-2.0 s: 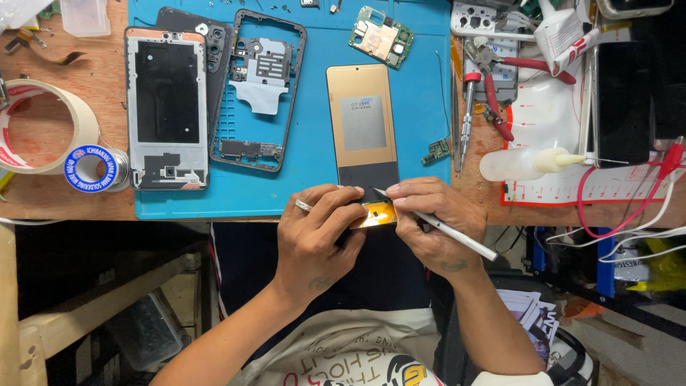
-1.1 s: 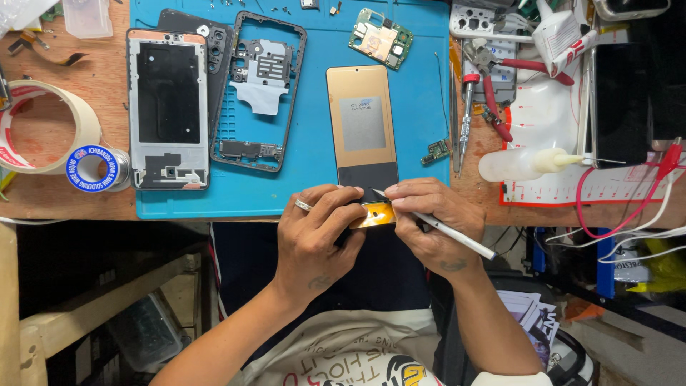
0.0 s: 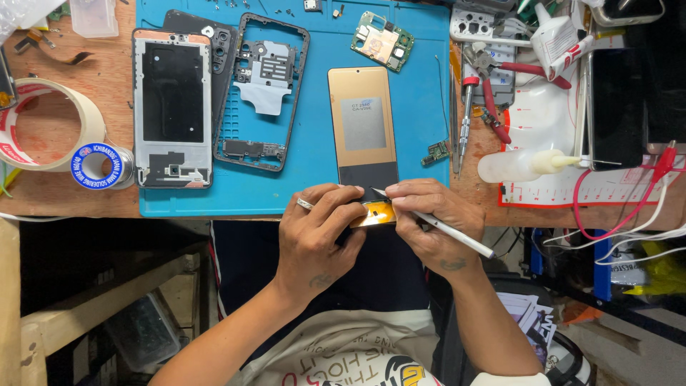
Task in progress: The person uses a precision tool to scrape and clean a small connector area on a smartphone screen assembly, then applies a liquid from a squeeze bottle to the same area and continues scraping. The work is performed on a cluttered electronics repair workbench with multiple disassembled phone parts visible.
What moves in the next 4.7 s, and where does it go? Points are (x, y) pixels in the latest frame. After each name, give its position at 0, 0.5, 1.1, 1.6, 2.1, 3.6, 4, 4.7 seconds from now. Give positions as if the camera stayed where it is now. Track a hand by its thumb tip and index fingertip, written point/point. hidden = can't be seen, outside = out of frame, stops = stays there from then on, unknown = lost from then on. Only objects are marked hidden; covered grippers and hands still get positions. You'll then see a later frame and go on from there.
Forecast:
silver precision craft knife: (434, 222) (433, 222) (433, 223) (432, 223) (433, 224) (467, 200) (470, 211) (464, 207)
left hand: (359, 227)/(361, 211) (359, 225)/(360, 211) (359, 226)/(361, 211) (360, 226)/(361, 211) (361, 227)/(361, 211) (305, 217)/(319, 208) (303, 215)/(313, 214) (290, 226)/(301, 224)
right hand: (397, 205)/(399, 199) (397, 206)/(398, 200) (396, 207)/(398, 200) (396, 206)/(398, 200) (396, 206)/(399, 201) (430, 196)/(433, 183) (432, 203)/(435, 190) (426, 201)/(428, 187)

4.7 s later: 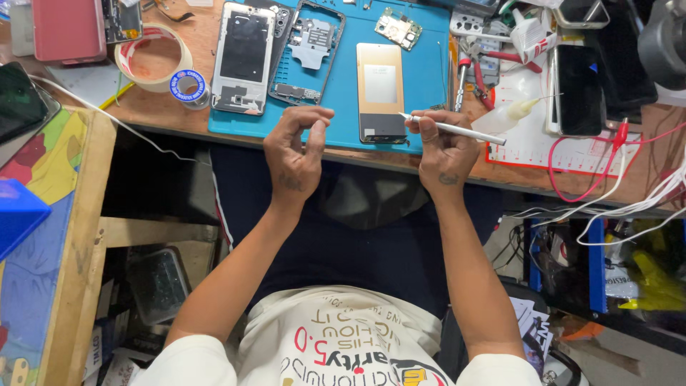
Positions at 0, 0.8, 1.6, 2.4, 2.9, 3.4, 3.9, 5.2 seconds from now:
silver precision craft knife: (453, 129) (448, 142) (423, 151) (421, 145) (420, 144) (427, 143) (423, 115) (396, 117)
left hand: (320, 123)/(328, 125) (339, 249)/(341, 243) (306, 222)/(307, 214) (316, 226)/(319, 218) (309, 229)/(313, 219) (345, 222)/(350, 213) (351, 211)/(357, 200) (452, 236)/(454, 226)
right hand: (423, 121)/(426, 118) (421, 111)/(424, 98) (406, 125)/(407, 109) (405, 120)/(410, 102) (405, 121)/(411, 100) (415, 123)/(424, 97) (427, 100)/(415, 75) (442, 204)/(441, 190)

